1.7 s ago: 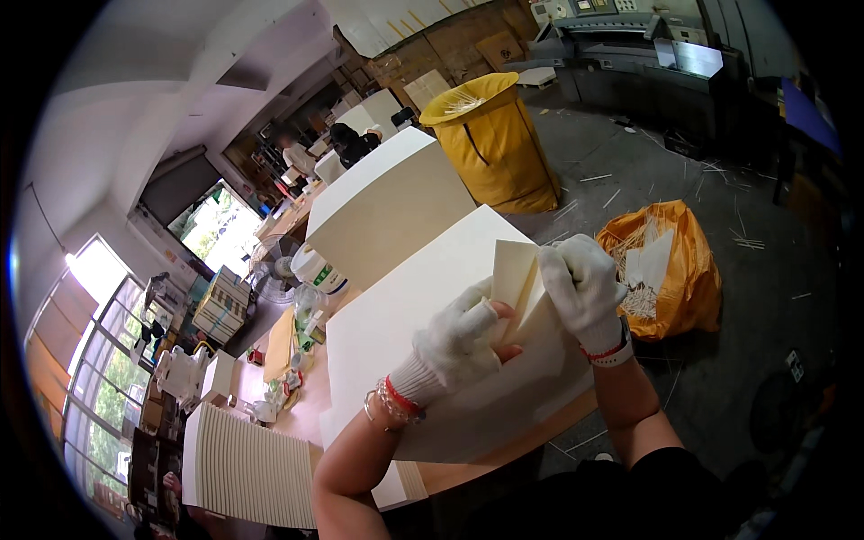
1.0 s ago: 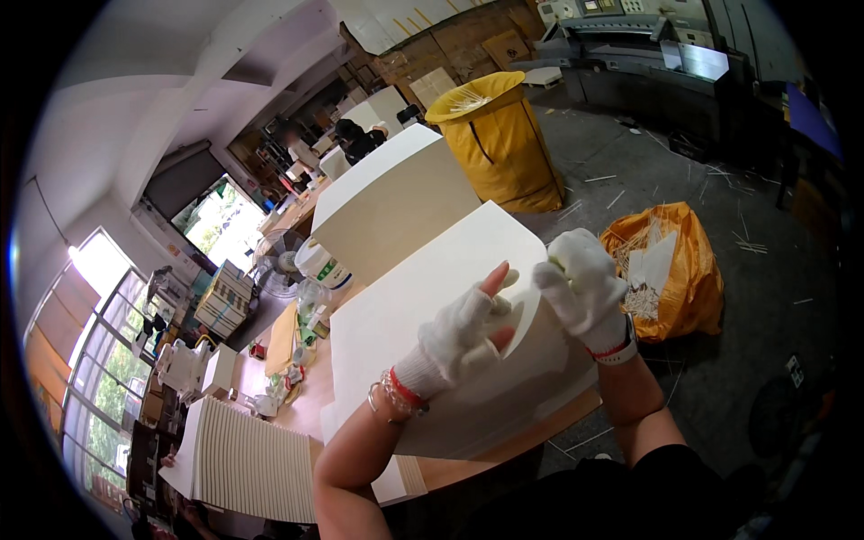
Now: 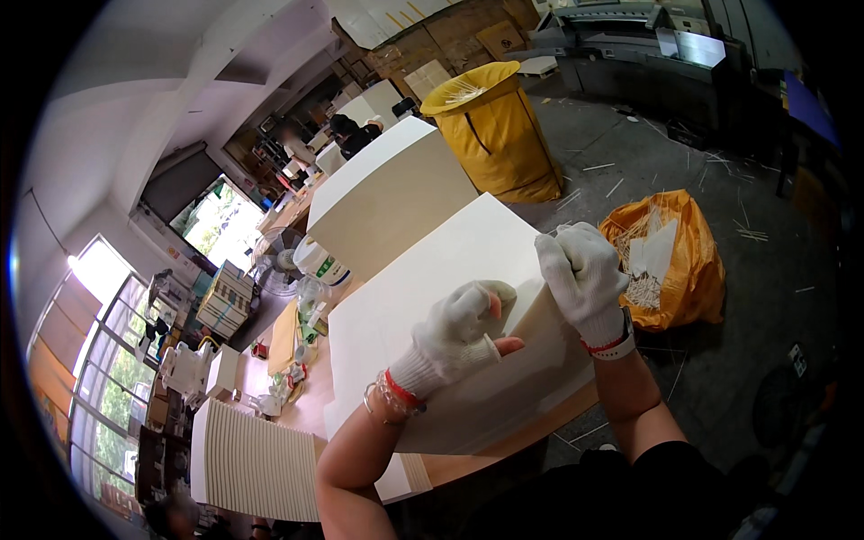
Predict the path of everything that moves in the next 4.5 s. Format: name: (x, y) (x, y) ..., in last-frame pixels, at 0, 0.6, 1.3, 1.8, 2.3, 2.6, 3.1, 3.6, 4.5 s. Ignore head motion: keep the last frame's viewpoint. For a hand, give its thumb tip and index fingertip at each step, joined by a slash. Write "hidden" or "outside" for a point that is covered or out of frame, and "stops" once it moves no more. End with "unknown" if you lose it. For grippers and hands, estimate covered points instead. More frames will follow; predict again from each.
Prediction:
left hand: (516, 339)/(492, 318) (506, 343)/(517, 294) (512, 338)/(523, 288) (515, 337)/(527, 289) (522, 341)/(528, 294) (512, 341)/(524, 293) (502, 330)/(515, 301) (518, 336)/(528, 291) (516, 334)/(520, 303)
right hand: (542, 264)/(537, 242) (540, 257)/(538, 249) (543, 255)/(540, 247) (544, 256)/(539, 242) (543, 254)/(540, 245) (543, 256)/(539, 243) (544, 258)/(541, 243) (542, 261)/(539, 246) (548, 249)/(551, 255)

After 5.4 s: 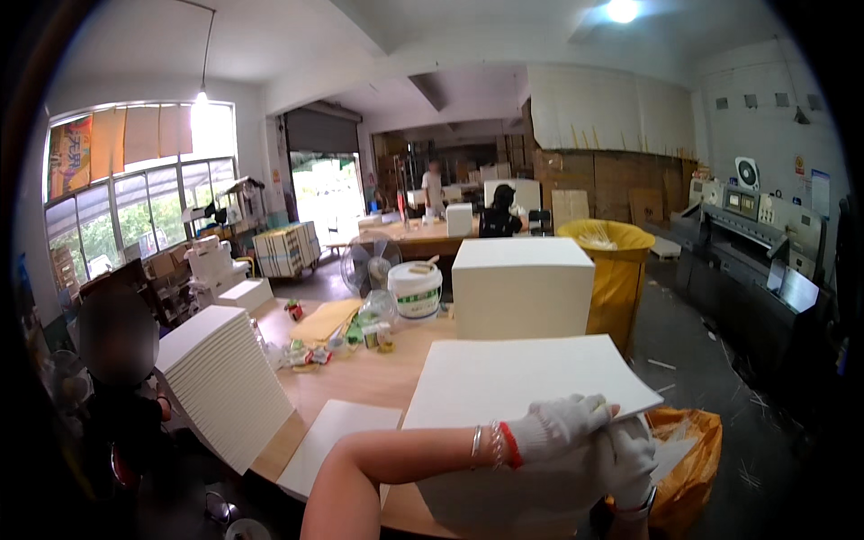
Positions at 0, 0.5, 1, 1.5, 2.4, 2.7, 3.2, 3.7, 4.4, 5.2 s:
batch of white paper sheets: (524, 378) (437, 276) (343, 302) (296, 356) (355, 447) (349, 451) (346, 453) (351, 443) stops
batch of white paper sheets: hidden hidden hidden hidden hidden hidden hidden hidden (543, 395) (566, 378)
left hand: (589, 423)/(613, 403) (405, 285)/(386, 225) (285, 293)/(269, 279) (325, 413)/(301, 395) (305, 490)/(306, 480) (291, 498)/(295, 485) (292, 496)/(293, 490) (289, 488)/(281, 472) (477, 455)/(489, 440) (572, 441)/(577, 433)
right hand: (604, 436)/(605, 422) (485, 456)/(496, 432) (418, 459)/(424, 442) (346, 445)/(363, 425) (375, 521)/(387, 504) (376, 528)/(385, 515) (374, 526)/(384, 517) (385, 533)/(394, 522) (654, 423)/(658, 427) (630, 405)/(637, 386)

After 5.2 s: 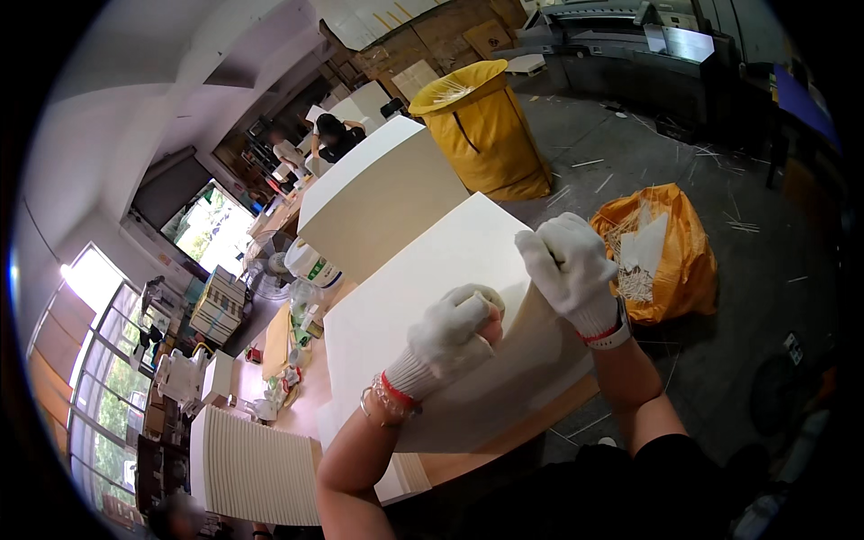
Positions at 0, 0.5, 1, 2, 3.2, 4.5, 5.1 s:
batch of white paper sheets: (424, 286) (422, 288) (420, 292) (418, 294) (420, 293) (420, 291) (410, 299)
left hand: (495, 332)/(492, 323) (503, 343)/(486, 319) (506, 341)/(506, 308) (504, 334)/(519, 293) (504, 329)/(516, 290) (510, 332)/(508, 282) (505, 333)/(502, 292)
right hand: (529, 262)/(520, 239) (537, 253)/(531, 233) (534, 259)/(530, 236) (536, 254)/(533, 236) (536, 258)/(533, 234) (539, 248)/(536, 239) (537, 241)/(541, 251)

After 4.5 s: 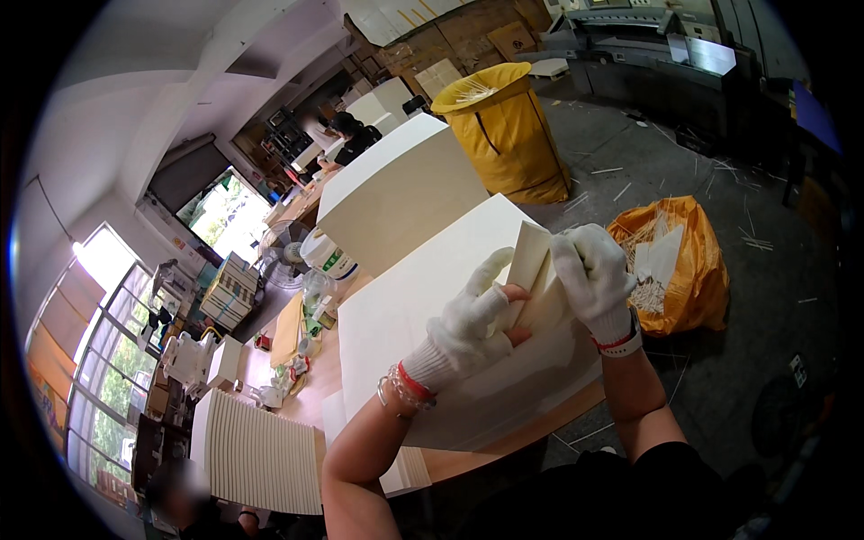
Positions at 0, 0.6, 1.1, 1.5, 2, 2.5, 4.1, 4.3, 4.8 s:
batch of white paper sheets: (436, 289) (425, 295) (446, 290) (364, 241) (236, 340) (343, 398) (376, 435) (358, 434) (358, 434)
left hand: (523, 334)/(523, 285) (517, 335)/(517, 294) (535, 307)/(534, 272) (333, 259)/(293, 205) (210, 359)/(183, 347) (379, 419)/(352, 396) (362, 501)/(355, 490) (340, 485)/(328, 475) (455, 389)/(457, 369)
right hand: (556, 253)/(554, 244) (554, 246)/(558, 256) (541, 313)/(540, 298) (396, 439)/(390, 419) (381, 445)/(365, 413) (410, 446)/(401, 430) (429, 487)/(425, 470) (439, 476)/(437, 465) (599, 274)/(607, 267)

